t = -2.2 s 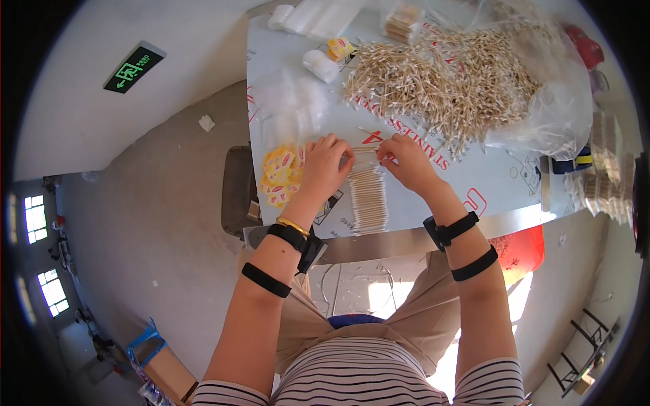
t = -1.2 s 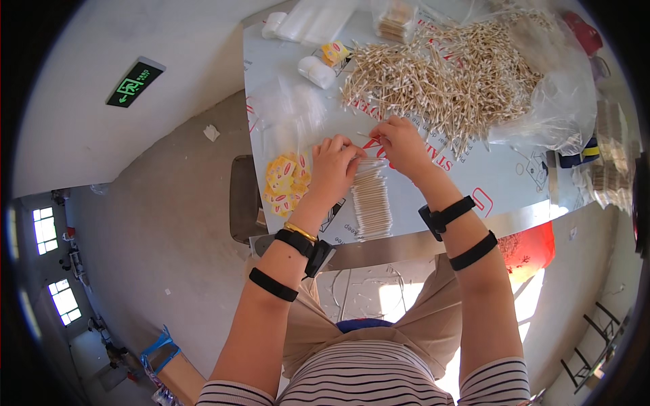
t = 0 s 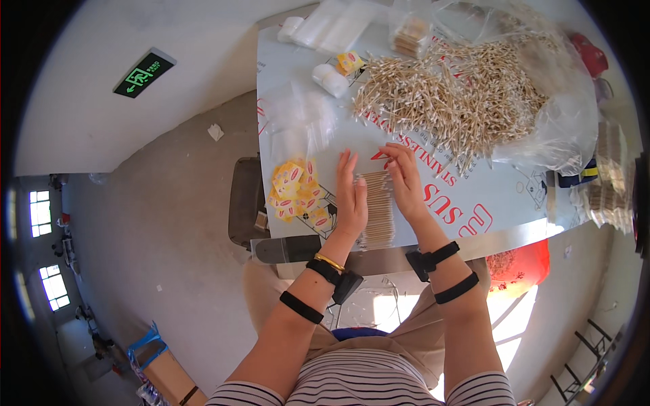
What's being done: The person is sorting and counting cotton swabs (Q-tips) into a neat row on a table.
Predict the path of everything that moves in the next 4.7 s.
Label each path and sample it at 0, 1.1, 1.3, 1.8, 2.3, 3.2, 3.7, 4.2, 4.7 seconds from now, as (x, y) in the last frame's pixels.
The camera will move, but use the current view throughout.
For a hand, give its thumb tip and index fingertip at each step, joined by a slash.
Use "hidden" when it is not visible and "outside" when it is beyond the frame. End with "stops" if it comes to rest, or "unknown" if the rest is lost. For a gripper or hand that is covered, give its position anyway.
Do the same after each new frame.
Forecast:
small bunch of cotton swabs: hidden hidden hidden hidden (361, 103) (378, 143) (373, 139) (372, 155) (375, 155)
left hand: (363, 178)/(355, 155) (362, 174)/(364, 154) (356, 174)/(357, 154) (357, 175)/(361, 160) (361, 177)/(362, 161) (360, 174)/(358, 158) (368, 173)/(369, 153) (353, 173)/(351, 158) (347, 166)/(343, 161)
right hand: (392, 161)/(383, 149) (430, 169)/(427, 159) (424, 170)/(423, 164) (388, 135)/(397, 127) (355, 112)/(371, 94) (400, 154)/(392, 138) (387, 143)/(385, 136) (390, 162)/(390, 152) (404, 167)/(404, 160)

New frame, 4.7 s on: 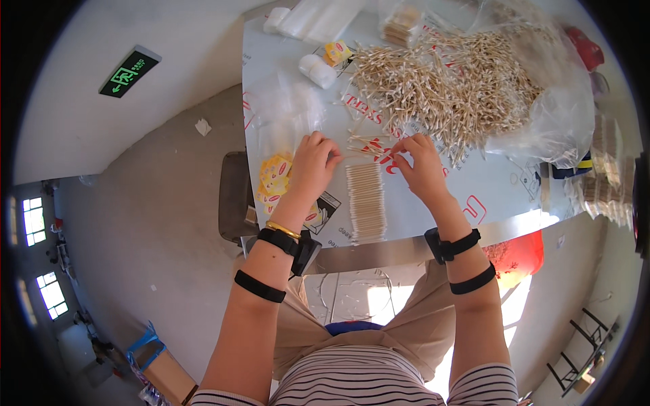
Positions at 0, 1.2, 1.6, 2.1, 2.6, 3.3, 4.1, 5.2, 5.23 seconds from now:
small bunch of cotton swabs: (367, 147) (358, 146) (357, 147) (358, 152) (357, 153) (356, 150) (363, 148) (353, 148) (353, 148)
left hand: (338, 159)/(334, 154) (338, 157)/(340, 140) (328, 145)/(334, 132) (353, 135)/(353, 128) (352, 141)/(354, 135) (324, 162)/(322, 151) (343, 162)/(340, 159) (341, 146)/(339, 144) (341, 145)/(340, 143)
right hand: (397, 158)/(397, 152) (417, 191)/(417, 181) (372, 151)/(372, 137) (368, 153)/(362, 147) (370, 155)/(369, 152) (385, 144)/(385, 141) (394, 153)/(394, 150) (367, 151)/(357, 149) (367, 151)/(357, 150)

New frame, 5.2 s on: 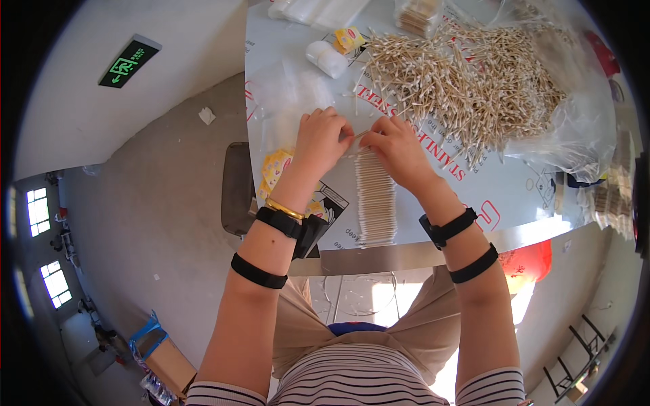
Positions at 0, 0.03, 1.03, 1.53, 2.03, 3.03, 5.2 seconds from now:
row of aligned cotton swabs: (376, 199) (376, 199) (376, 194) (375, 196) (376, 195) (375, 190) (376, 222)
small bunch of cotton swabs: (362, 143) (362, 143) (375, 147) (370, 146) (367, 146) hidden hidden
left hand: (348, 140)/(347, 138) (349, 139)/(348, 137) (352, 146)/(341, 114) (350, 148)/(338, 116) (349, 149)/(339, 116) (354, 139)/(342, 107) (349, 279)/(333, 247)
right hand: (377, 147)/(366, 145) (377, 147)/(366, 145) (400, 133)/(387, 116) (385, 143)/(384, 135) (375, 136)/(375, 134) (389, 132)/(374, 118) (467, 238)/(456, 216)

